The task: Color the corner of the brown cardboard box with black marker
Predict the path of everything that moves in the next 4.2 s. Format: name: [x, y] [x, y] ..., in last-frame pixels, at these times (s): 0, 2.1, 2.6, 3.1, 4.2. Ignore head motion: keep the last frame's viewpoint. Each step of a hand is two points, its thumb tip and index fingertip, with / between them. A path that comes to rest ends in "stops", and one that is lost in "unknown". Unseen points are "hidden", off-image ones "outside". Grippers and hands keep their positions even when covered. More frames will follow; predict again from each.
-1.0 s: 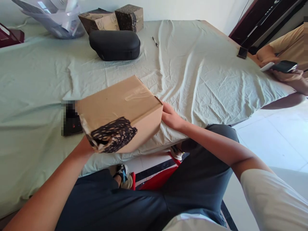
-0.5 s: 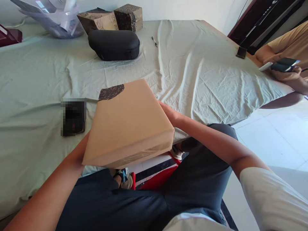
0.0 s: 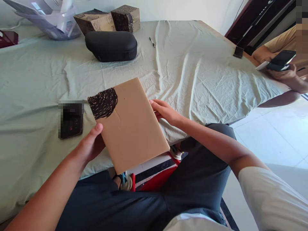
brown cardboard box with black-colored corner: [130, 123] [124, 110] [125, 109] [125, 109] [122, 113]
left hand: [102, 120]/[119, 118] [74, 123]/[66, 122] [88, 118]/[62, 116] [87, 113]/[62, 115] unknown
right hand: [146, 99]/[145, 108] [142, 116]/[134, 101] [142, 112]/[135, 100] [142, 113]/[135, 101] [149, 104]/[138, 100]

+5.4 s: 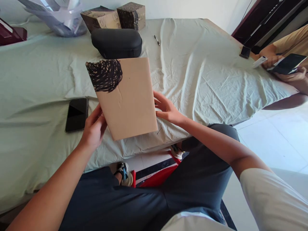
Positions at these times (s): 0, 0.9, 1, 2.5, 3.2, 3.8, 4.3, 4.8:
brown cardboard box with black-colored corner: [125, 98] [125, 103] [126, 98] [121, 102] [129, 103] [136, 99] [136, 100] [134, 102]
black marker: hidden hidden hidden [157, 99] [184, 76] [151, 125] [143, 128] [152, 122]
right hand: [152, 113]/[145, 90] [164, 114]/[154, 92] [164, 112]/[153, 91] [155, 99]/[154, 100] [168, 76]/[169, 74] [126, 120]/[119, 114] [123, 124]/[120, 121] [134, 116]/[130, 110]

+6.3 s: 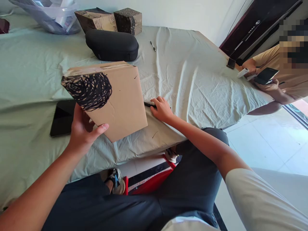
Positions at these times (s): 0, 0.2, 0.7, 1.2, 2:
brown cardboard box with black-colored corner: [110, 99] [110, 100] [112, 101] [112, 100] [119, 105]
black smartphone: [64, 118] [64, 118] [64, 118] [64, 118] [69, 113]
left hand: [111, 130]/[90, 101] [111, 129]/[91, 102] [110, 127]/[92, 103] [110, 125]/[92, 102] [83, 112]/[60, 105]
right hand: [152, 107]/[149, 102] [148, 105]/[147, 103] [149, 105]/[149, 104] [151, 104]/[147, 100] [141, 135]/[140, 100]

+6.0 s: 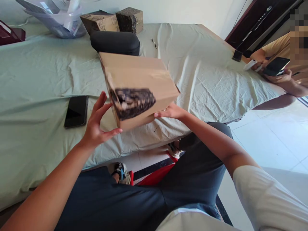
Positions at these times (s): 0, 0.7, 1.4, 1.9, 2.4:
black smartphone: [77, 112] [77, 112] [68, 103] [88, 114] [94, 117]
left hand: [124, 131]/[114, 103] [109, 112]/[105, 101] [84, 103]/[59, 93] [116, 123]/[75, 98] [119, 120]/[83, 106]

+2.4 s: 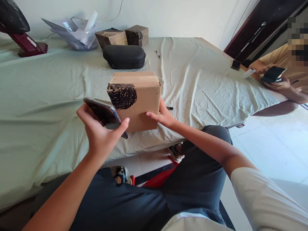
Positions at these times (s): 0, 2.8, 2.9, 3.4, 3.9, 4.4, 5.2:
brown cardboard box with black-colored corner: [135, 101] [144, 95] [142, 94] [134, 96] [138, 99] [135, 106] [132, 113]
black marker: [170, 108] hidden hidden hidden hidden hidden [163, 107]
black smartphone: [106, 117] [89, 122] stops
left hand: [126, 121]/[97, 108] [125, 103]/[131, 109] [116, 98]/[127, 107] [129, 125]/[106, 94] [124, 116]/[118, 91] [124, 118]/[119, 99] [121, 126]/[114, 107]
right hand: [145, 115]/[150, 91] [157, 103]/[155, 87] [157, 102]/[154, 88] [154, 126]/[155, 82] [157, 128]/[156, 82] [154, 128]/[151, 86] [155, 106]/[155, 99]

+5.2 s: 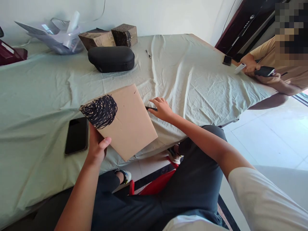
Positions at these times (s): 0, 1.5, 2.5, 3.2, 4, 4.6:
brown cardboard box with black-colored corner: [123, 121] hidden [126, 113] [109, 113] [97, 114] [93, 116]
black marker: [156, 110] [163, 95] [129, 136] [155, 103] [155, 110] [153, 108]
right hand: [148, 109]/[148, 101] [157, 87]/[149, 87] [119, 144]/[113, 135] [154, 103]/[153, 95] [153, 110]/[149, 107] [144, 108]/[144, 106]

